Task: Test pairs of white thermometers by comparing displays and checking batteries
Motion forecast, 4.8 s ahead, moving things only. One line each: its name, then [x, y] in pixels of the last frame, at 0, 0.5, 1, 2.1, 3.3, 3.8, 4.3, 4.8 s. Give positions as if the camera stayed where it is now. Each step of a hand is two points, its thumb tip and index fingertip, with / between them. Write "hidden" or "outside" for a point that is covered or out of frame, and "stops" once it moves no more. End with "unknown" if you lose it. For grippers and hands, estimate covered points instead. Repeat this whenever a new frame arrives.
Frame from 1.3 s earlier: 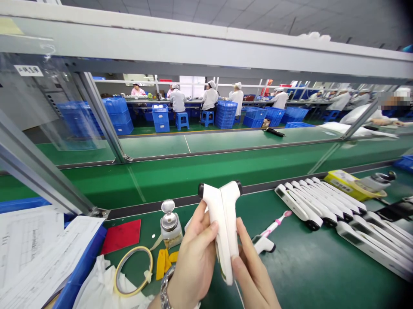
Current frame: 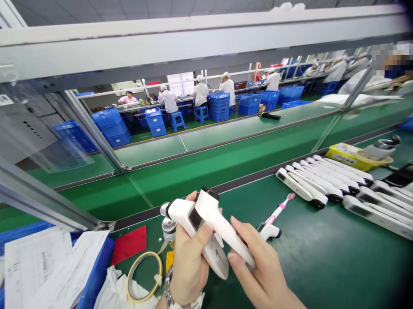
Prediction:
white infrared thermometer: [197, 236] [215, 238] [213, 238] [213, 225] [210, 227] [211, 228] stops
white infrared thermometer: [221, 227] [236, 230] [236, 242] [223, 220] [220, 225] [221, 226] [228, 230] [225, 226]
left hand: [207, 219]/[191, 196] [230, 224]/[209, 201] [220, 216]/[206, 201] [206, 202]/[214, 199] [207, 202]/[213, 200] [208, 201]/[213, 200] [211, 203]/[211, 199] [213, 206]/[205, 200]
right hand: [235, 253]/[230, 223] [240, 244]/[239, 226] [236, 247]/[232, 228] [223, 227]/[223, 205] [221, 224]/[220, 205] [223, 220]/[220, 205] [229, 215]/[221, 205] [227, 219]/[223, 204]

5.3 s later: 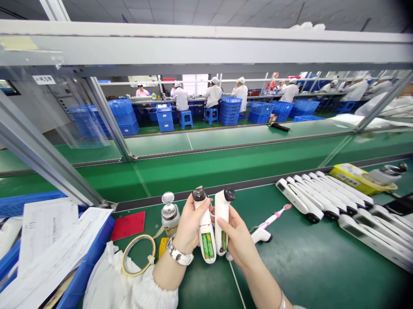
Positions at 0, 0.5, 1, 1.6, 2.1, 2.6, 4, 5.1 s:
white infrared thermometer: [205, 225] [207, 230] [206, 224] [206, 224] [205, 225] [205, 227] [210, 233] [211, 233]
white infrared thermometer: [222, 221] [230, 223] [226, 220] [224, 220] [223, 221] [225, 222] [235, 236] [232, 232]
left hand: [209, 199]/[203, 191] [207, 198]/[205, 188] [199, 197]/[199, 189] [194, 193]/[202, 188] [188, 194]/[204, 186] [188, 194]/[206, 186] [200, 203]/[209, 190] [206, 200]/[205, 188]
right hand: [219, 215]/[218, 199] [224, 212]/[225, 202] [222, 217]/[226, 198] [222, 218]/[228, 199] [224, 221]/[228, 201] [227, 222]/[231, 201] [245, 222]/[218, 211] [233, 212]/[225, 205]

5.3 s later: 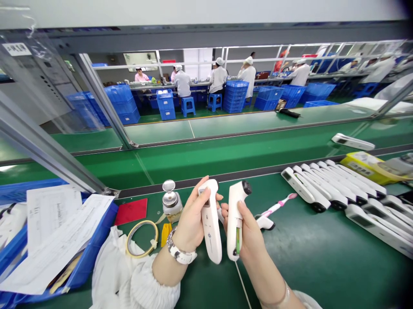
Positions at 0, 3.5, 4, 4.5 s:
right hand: [235, 199]/[230, 195] outside outside outside

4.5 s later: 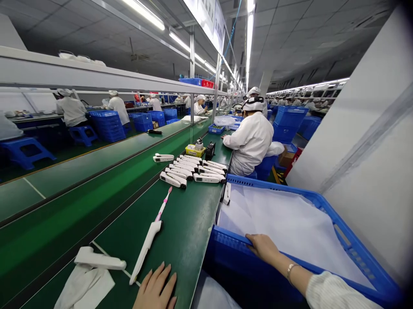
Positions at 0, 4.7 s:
right hand: [246, 244]/[249, 243] outside

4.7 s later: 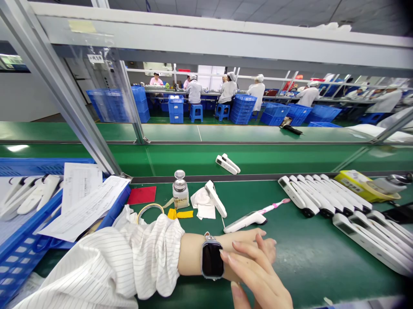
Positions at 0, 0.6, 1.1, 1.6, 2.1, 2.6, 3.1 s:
pair of white infrared thermometers: [228, 164] [228, 164] [207, 162] [226, 177] [235, 198] [234, 203] [236, 202]
right hand: [240, 275]/[224, 260] [245, 242]/[233, 222] [210, 171]/[212, 165] [233, 182]/[234, 185] [253, 214]/[243, 207] [251, 224]/[244, 216] [255, 252]/[251, 241]

